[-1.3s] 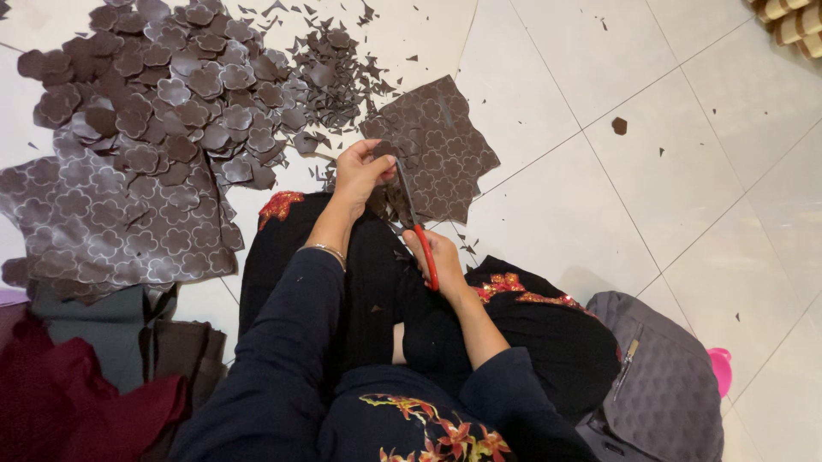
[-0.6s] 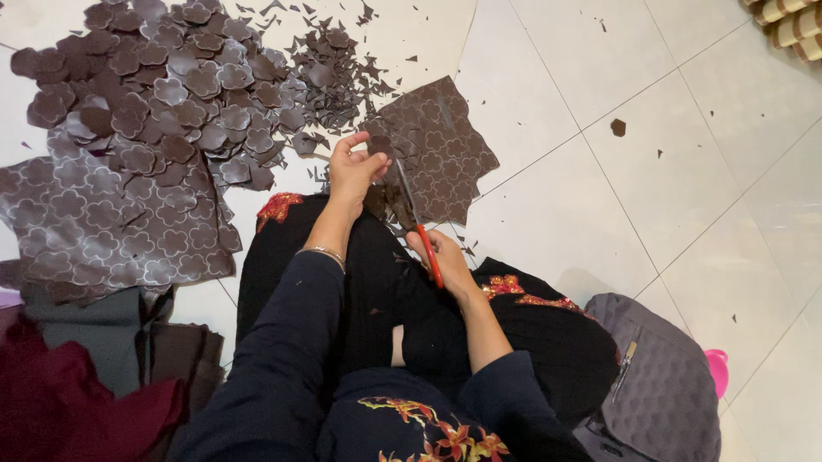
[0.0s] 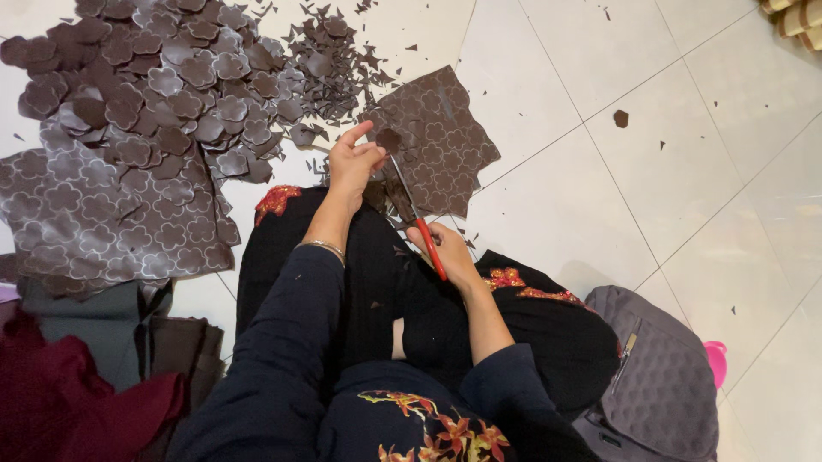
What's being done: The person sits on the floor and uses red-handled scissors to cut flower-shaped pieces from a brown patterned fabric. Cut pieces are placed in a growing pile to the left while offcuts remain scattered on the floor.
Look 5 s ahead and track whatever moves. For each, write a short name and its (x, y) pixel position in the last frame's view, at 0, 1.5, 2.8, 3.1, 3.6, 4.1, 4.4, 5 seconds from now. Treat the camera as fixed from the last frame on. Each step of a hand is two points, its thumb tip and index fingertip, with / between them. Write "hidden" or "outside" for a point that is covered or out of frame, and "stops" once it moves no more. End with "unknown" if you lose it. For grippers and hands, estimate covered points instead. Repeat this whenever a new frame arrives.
red-handled scissors: (417, 218) (418, 218) (418, 217) (419, 217) (415, 217) (455, 198) stops
small brown fabric flower: (387, 141) (385, 140) (386, 139) (388, 139) (381, 140) (261, 91) hidden hidden
left hand: (382, 151)/(370, 124) (383, 153)/(374, 128) (383, 152)/(372, 126) (383, 153)/(371, 126) (376, 149)/(365, 125) (311, 120)/(265, 110) (383, 168)/(386, 149) (397, 221)/(407, 200)
right hand: (411, 233)/(416, 240) (412, 231)/(413, 245) (417, 223)/(414, 246) (416, 223)/(417, 247) (415, 225)/(412, 247) (461, 201)/(433, 219) (473, 198)/(440, 212) (468, 197)/(434, 211)

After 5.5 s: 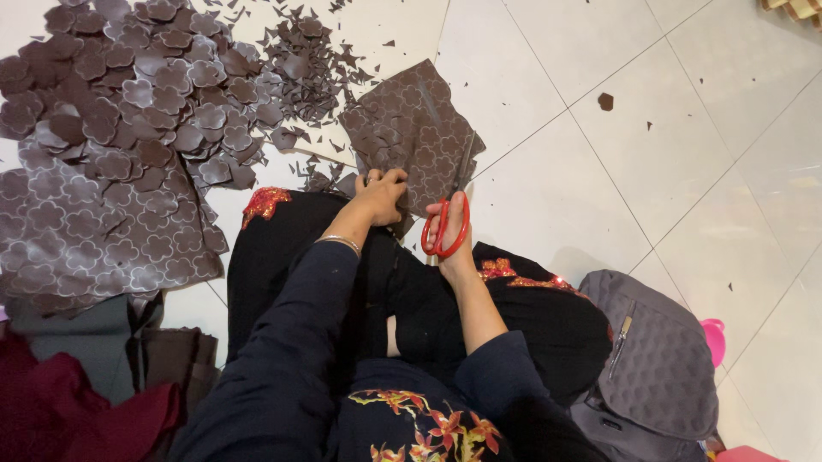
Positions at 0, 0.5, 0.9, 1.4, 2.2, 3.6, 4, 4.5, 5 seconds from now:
red-handled scissors: (453, 194) (452, 195) (450, 196) (447, 196) (463, 193) (487, 207) (481, 206) (467, 192) (460, 183)
brown flower-patterned fabric sheet: (423, 146) (422, 154) (421, 158) (421, 159) (436, 155) (420, 164) (419, 165) (415, 155) (415, 145)
left hand: (395, 221)/(405, 193) (404, 242)/(421, 208) (401, 238)/(419, 210) (402, 233)/(422, 202) (419, 215)/(432, 204) (424, 199)/(417, 203) (431, 200)/(398, 188) (392, 169)/(404, 135) (376, 175)/(365, 121)
right hand: (463, 195)/(429, 210) (459, 196)/(427, 212) (458, 197)/(426, 213) (455, 196)/(423, 213) (471, 194)/(438, 208) (502, 197)/(475, 198) (494, 196)/(469, 199) (461, 182)/(446, 192) (428, 194)/(436, 188)

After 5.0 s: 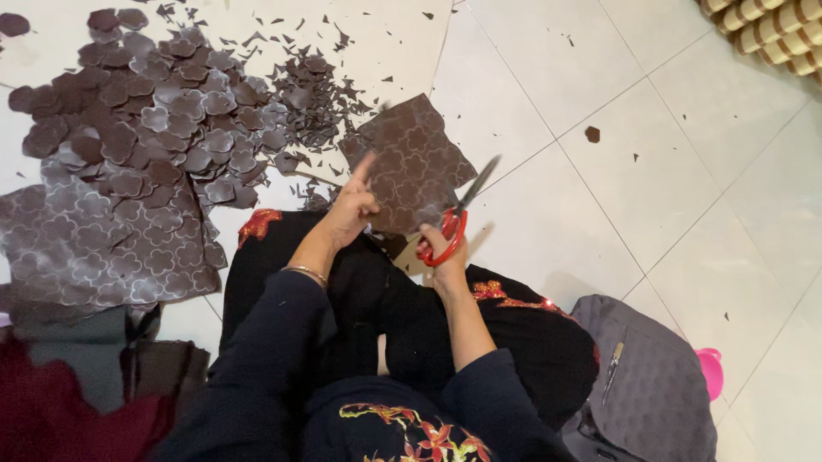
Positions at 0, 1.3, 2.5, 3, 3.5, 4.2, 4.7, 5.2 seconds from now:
red-handled scissors: (457, 214) (400, 233) (405, 232) stops
brown flower-patterned fabric sheet: (411, 177) (365, 124) (372, 130) (381, 133) (390, 138) (392, 141) (379, 142) (381, 147)
left hand: (376, 204)/(368, 153) (366, 164)/(361, 131) (378, 178)/(366, 134) (384, 184)/(375, 142) (388, 189)/(383, 146) (389, 193)/(387, 154) (381, 175)/(380, 154) (383, 180)/(383, 160)
right hand: (425, 224)/(433, 219) (395, 242)/(388, 250) (402, 241)/(397, 257) (403, 240)/(400, 259) (405, 238)/(397, 256) stops

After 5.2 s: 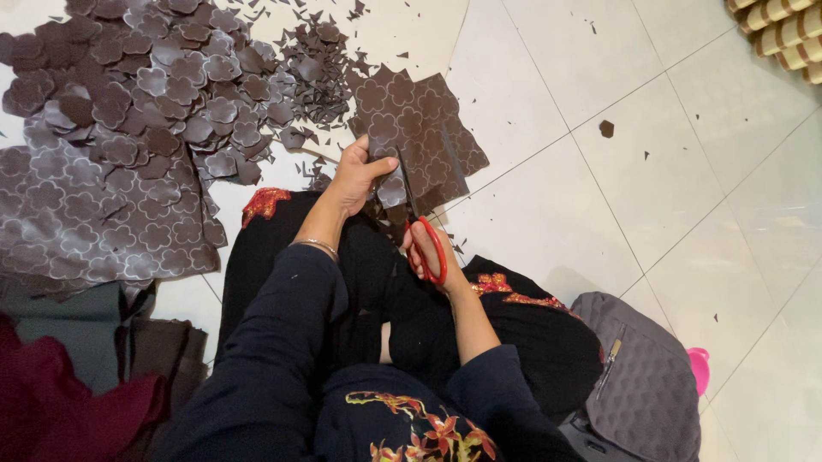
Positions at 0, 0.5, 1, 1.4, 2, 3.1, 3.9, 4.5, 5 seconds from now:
red-handled scissors: (416, 216) (416, 217) (417, 217) (417, 218) (457, 210) (452, 211) stops
brown flower-patterned fabric sheet: (398, 127) (401, 129) (405, 129) (407, 130) (419, 133) stops
left hand: (395, 162)/(396, 141) (396, 164)/(397, 140) (398, 166)/(399, 142) (396, 163)/(398, 142) (389, 150)/(391, 141) (401, 163)/(404, 155) (399, 166)/(404, 154) stops
right hand: (416, 221)/(408, 246) (416, 224)/(407, 247) (417, 222)/(409, 248) (417, 221)/(413, 250) (461, 221)/(455, 242) (468, 209)/(448, 243) (451, 223)/(448, 240) (449, 220)/(455, 242) (462, 225)/(454, 248)

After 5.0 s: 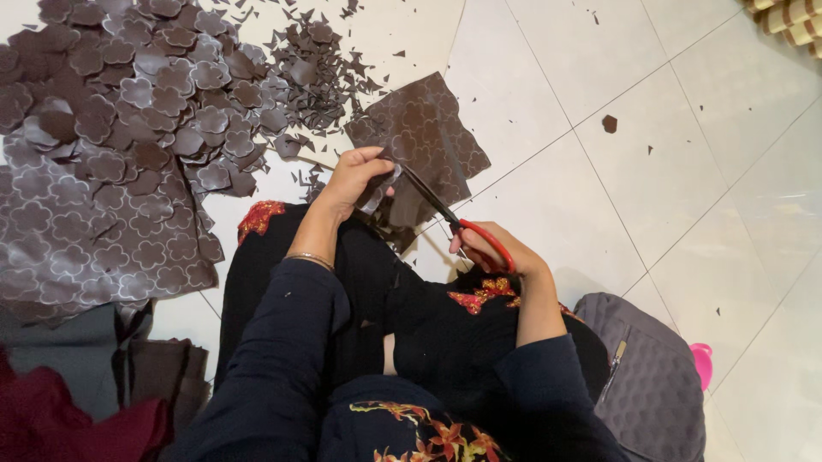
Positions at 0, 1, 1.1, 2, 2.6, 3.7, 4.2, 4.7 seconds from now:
red-handled scissors: (453, 221) (446, 221) (445, 223) (441, 220) (450, 207) (474, 192) (466, 196) (425, 214)
small brown patterned fabric strip: (380, 184) (384, 181) (384, 183) (385, 184) (386, 171) (418, 205) (403, 167) (381, 156)
left hand: (390, 164)/(398, 161) (401, 184)/(404, 150) (400, 185)/(407, 147) (401, 191)/(407, 145) (381, 178)/(380, 141) (411, 198)/(411, 179) (396, 173)/(400, 151) (387, 164)/(383, 126)
right hand: (464, 230)/(456, 251) (450, 231)/(448, 249) (447, 232)/(449, 250) (444, 225)/(453, 252) (454, 210)/(444, 233) (438, 209)/(452, 206) (447, 197)/(447, 205) (417, 225)/(421, 234)

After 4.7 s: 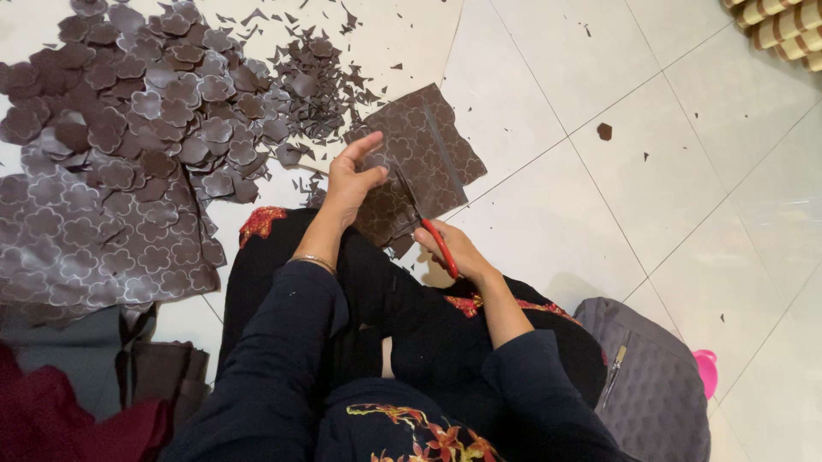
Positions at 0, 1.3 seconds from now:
left hand: (386, 172)/(381, 135) (397, 187)/(384, 131)
right hand: (415, 231)/(420, 240) (433, 215)/(415, 247)

